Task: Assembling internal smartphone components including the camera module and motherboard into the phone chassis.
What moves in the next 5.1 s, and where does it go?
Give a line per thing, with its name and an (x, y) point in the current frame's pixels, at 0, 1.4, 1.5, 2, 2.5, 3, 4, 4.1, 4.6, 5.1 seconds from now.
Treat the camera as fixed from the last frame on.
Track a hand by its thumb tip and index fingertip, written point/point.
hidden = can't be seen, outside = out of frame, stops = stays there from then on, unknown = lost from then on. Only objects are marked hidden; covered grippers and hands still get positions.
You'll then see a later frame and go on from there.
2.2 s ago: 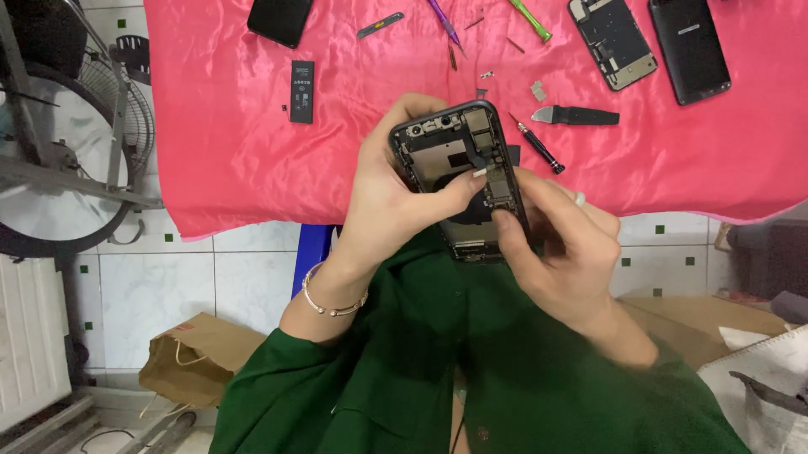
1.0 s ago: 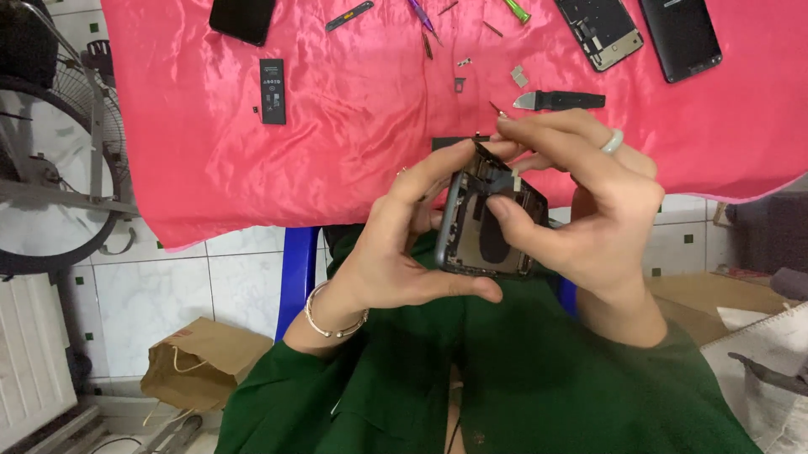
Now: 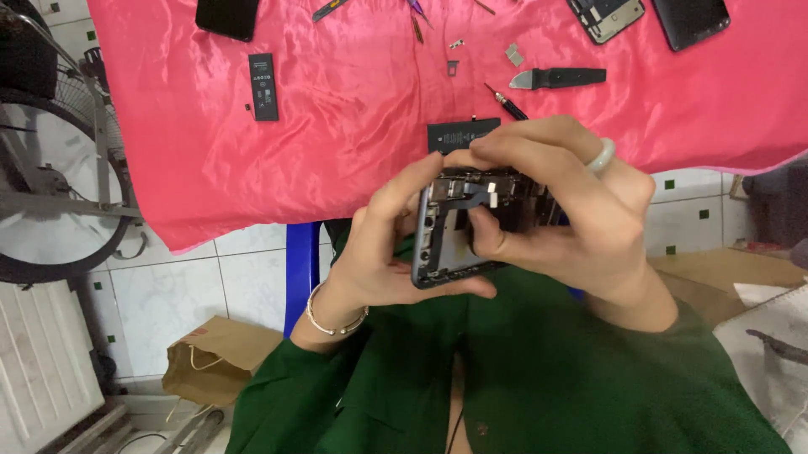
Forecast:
open smartphone chassis: (490, 223) (503, 239) (504, 240) (489, 210) (487, 215) (488, 217) (493, 229) stops
left hand: (478, 299)/(434, 158) (491, 312)/(433, 230) (489, 311)/(431, 229) (469, 262)/(415, 154) (463, 212)/(435, 157) (467, 218)/(441, 168) (466, 223)/(466, 197) stops
right hand: (468, 208)/(490, 141) (497, 234)/(501, 237) (504, 242)/(503, 236) (513, 192)/(531, 155) (519, 218)/(543, 192) (530, 216)/(551, 195) (542, 245)/(559, 212) (581, 218)/(553, 233) (583, 220)/(552, 230) (528, 238)/(545, 202)

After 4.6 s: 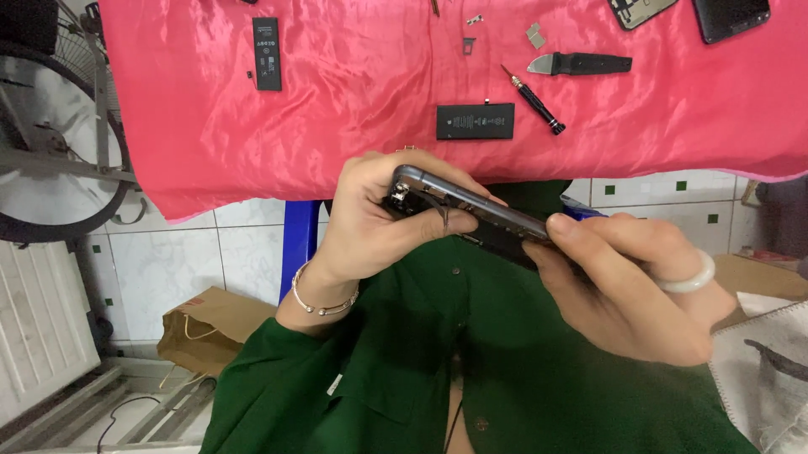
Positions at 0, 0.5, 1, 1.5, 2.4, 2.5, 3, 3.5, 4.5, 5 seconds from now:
open smartphone chassis: (501, 226) (500, 224) (497, 216) (510, 205) (508, 206) (511, 207) (518, 213) (518, 218) (514, 229) (512, 231)
left hand: (477, 223)/(476, 192) (480, 219)/(473, 189) (468, 208)/(460, 165) (460, 177)/(461, 165) (449, 182)/(449, 171) (450, 178)/(453, 170) (463, 177)/(460, 174) (467, 193)/(462, 177) (484, 219)/(484, 178) (479, 215)/(485, 179)
right hand: (596, 222)/(563, 231) (537, 238)/(560, 202) (530, 216)/(555, 194) (526, 196)/(555, 172) (516, 196)/(539, 167) (517, 197)/(539, 169) (528, 197)/(546, 175) (533, 205)/(546, 186) (525, 213)/(560, 186) (530, 216)/(559, 191)

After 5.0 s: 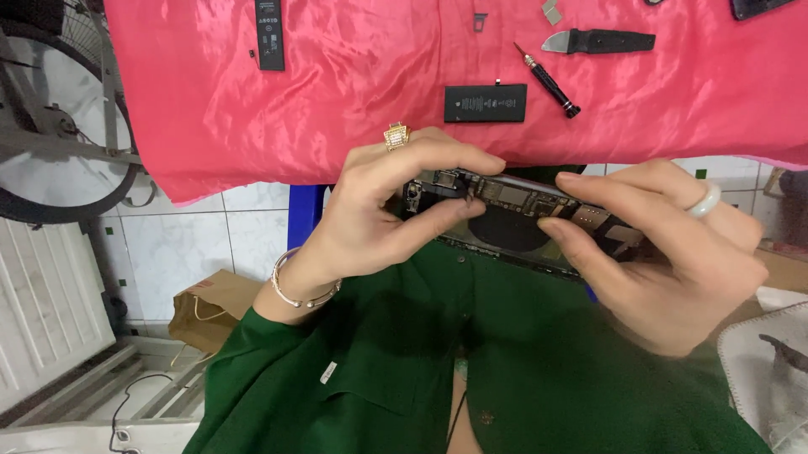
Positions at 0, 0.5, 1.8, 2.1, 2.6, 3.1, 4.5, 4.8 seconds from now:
left hand: (484, 203)/(490, 164) (480, 202)/(489, 166) (481, 200)/(482, 163) (480, 203)/(477, 148) (483, 205)/(480, 151) (482, 195)/(473, 155) (480, 215)/(471, 162) (478, 228)/(464, 178)
right hand: (539, 205)/(571, 178) (537, 208)/(573, 178) (537, 222)/(564, 190) (539, 222)/(564, 189) (545, 227)/(569, 187) (537, 214)/(564, 182) (538, 228)/(560, 192) (543, 232)/(561, 205)

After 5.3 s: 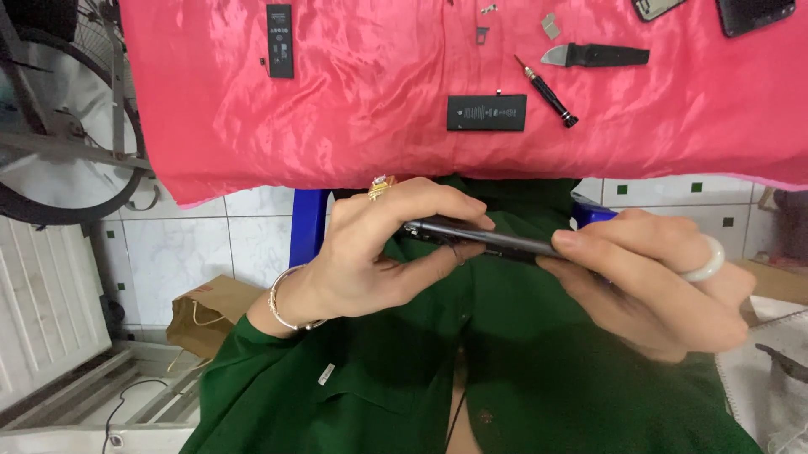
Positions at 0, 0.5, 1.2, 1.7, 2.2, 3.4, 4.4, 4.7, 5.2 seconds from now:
open smartphone chassis: (518, 246) (514, 257) (509, 260) (512, 262) (514, 263) (511, 253) (507, 241) (501, 236) (500, 222)
left hand: (478, 245)/(475, 208) (471, 255)/(468, 225) (467, 247)/(474, 235) (466, 252)/(466, 234) (474, 263)/(463, 247) (471, 236)/(460, 223) (461, 236)/(469, 220) (472, 234)/(474, 218) (470, 225)/(474, 205)
right hand: (546, 250)/(569, 230) (544, 263)/(564, 246) (552, 273)/(554, 251) (551, 272)/(560, 252) (565, 260)/(568, 277) (549, 263)/(563, 254) (659, 223)/(611, 239) (561, 233)/(554, 238) (520, 213)/(545, 207)

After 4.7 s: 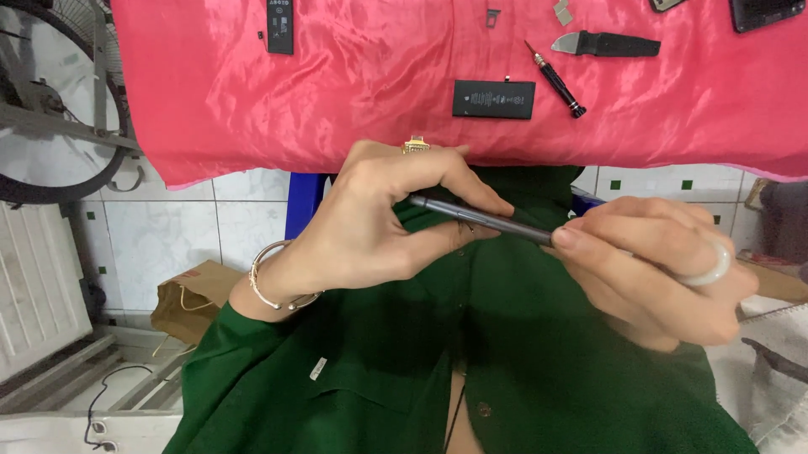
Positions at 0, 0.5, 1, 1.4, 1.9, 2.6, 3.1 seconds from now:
open smartphone chassis: (523, 231) (521, 216) (521, 231) (524, 233) (524, 240) (526, 243) (502, 186)
left hand: (496, 228)/(500, 211) (493, 219)/(499, 198) (491, 243)/(502, 207) (486, 231)/(494, 206) (492, 241)/(499, 214) (499, 239)/(489, 214) (481, 176)/(474, 149)
right hand: (582, 229)/(573, 234) (538, 207)/(568, 201) (608, 260)/(584, 233) (530, 231)/(580, 230) (588, 275)/(588, 233) (568, 263)/(590, 221) (521, 178)/(554, 156)

